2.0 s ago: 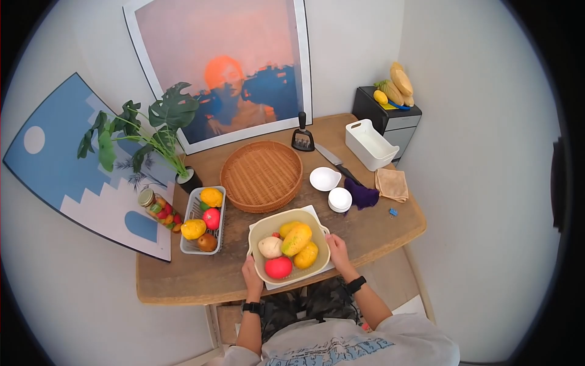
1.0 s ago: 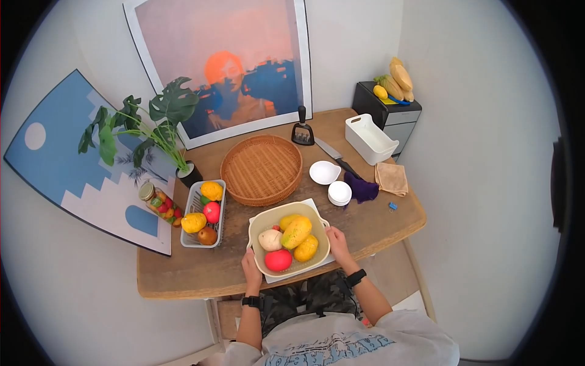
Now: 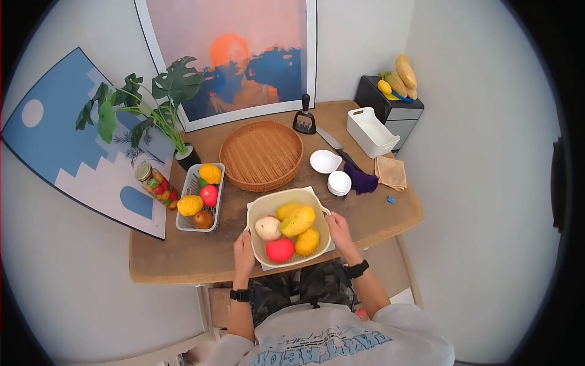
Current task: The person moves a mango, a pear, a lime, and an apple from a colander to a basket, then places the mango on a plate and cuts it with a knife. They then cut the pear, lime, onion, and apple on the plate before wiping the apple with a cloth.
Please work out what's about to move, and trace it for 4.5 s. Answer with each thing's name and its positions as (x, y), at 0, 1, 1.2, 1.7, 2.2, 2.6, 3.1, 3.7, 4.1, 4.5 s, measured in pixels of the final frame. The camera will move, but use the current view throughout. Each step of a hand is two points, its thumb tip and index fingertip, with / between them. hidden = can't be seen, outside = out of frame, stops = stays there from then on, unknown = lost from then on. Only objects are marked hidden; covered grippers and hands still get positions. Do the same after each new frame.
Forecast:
large yellow-green papaya: (297, 221) (297, 221) (297, 221) (297, 221) (297, 221) (297, 221) (303, 218) (294, 210) (278, 191) (269, 153)
left hand: (245, 229)/(254, 236) (243, 233)/(254, 239) (245, 233)/(250, 244) (271, 225)/(267, 221) (364, 358)/(377, 361) outside (302, 231)/(301, 208) (294, 222)/(286, 196) (285, 201)/(273, 175) (271, 166)/(263, 139)
right hand: (326, 213)/(324, 219) (323, 214)/(323, 220) (323, 220)/(321, 226) (324, 223)/(316, 228) (325, 224)/(315, 231) (324, 227)/(318, 234) stops

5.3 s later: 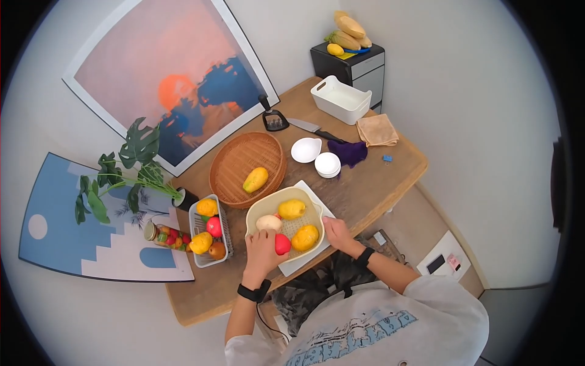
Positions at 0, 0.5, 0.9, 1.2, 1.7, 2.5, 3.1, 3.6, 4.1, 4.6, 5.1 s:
red apple: (279, 243) (225, 169) (253, 140) stops
pale white onion: (269, 224) (269, 224) (272, 226) (275, 230) (218, 162) stops
golden yellow mango: (304, 238) (304, 238) (304, 238) (304, 238) (304, 238) (300, 232) (229, 191) stops
greenish yellow mango: (292, 210) (292, 210) (292, 210) (292, 210) (292, 210) (292, 210) (294, 208) (294, 209) (293, 211) (294, 221) (250, 163)
left hand: (287, 253)/(276, 235) (257, 204)/(244, 185) (277, 233)/(273, 219) (281, 237)/(276, 217) (250, 193)/(236, 169) (307, 240)/(298, 222) (296, 223)/(294, 204) (293, 222)/(292, 201) (297, 222)/(290, 204) (301, 229)/(293, 211) (266, 188)/(260, 170)

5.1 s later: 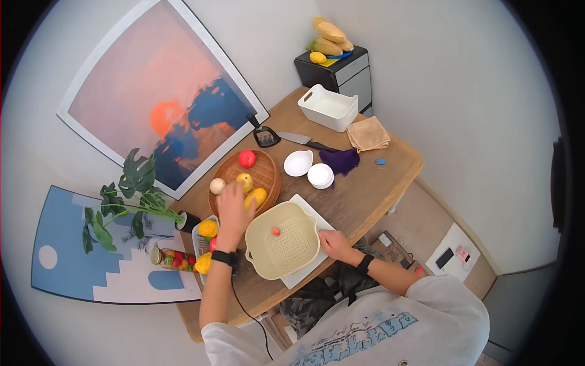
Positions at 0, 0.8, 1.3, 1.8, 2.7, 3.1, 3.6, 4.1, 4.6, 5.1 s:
small red strawberry: (275, 231) (280, 237) (266, 165) stops
orange-yellow mango: (204, 263) (204, 263) (204, 263) (204, 263) (204, 263) (204, 263) (205, 262) (208, 261) (204, 252) (244, 247)
left hand: (259, 207)/(251, 190) (278, 235)/(276, 233) (264, 227)/(260, 229) (278, 245)/(278, 259) (266, 255)/(268, 266) (223, 285)/(227, 299) (208, 269)/(195, 261) (216, 267)/(201, 259) (212, 258)/(195, 249) (251, 256)/(233, 240)

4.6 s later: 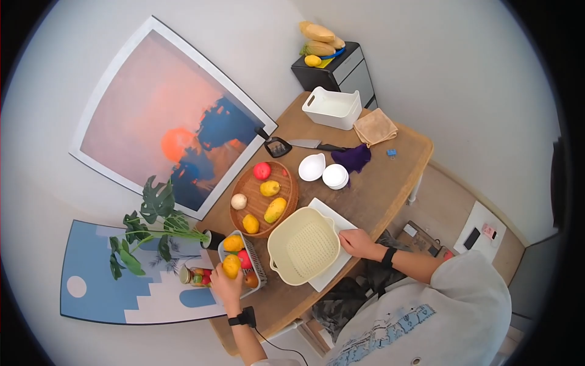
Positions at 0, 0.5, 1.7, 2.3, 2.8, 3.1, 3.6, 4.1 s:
orange-yellow mango: (231, 266) (271, 256) (305, 230) stops
brown pear: (250, 279) hidden (253, 274) (256, 256) (321, 251) stops
red apple: (244, 259) (244, 259) (244, 259) (244, 259) (242, 258) (241, 260) (237, 258) (270, 253)
left hand: (239, 271)/(222, 264) (277, 264)/(257, 251) (259, 278)/(245, 275) (250, 264)/(236, 258) (247, 260)/(236, 257) (250, 260)/(237, 256) (252, 257)/(238, 243) (235, 248)/(221, 241)

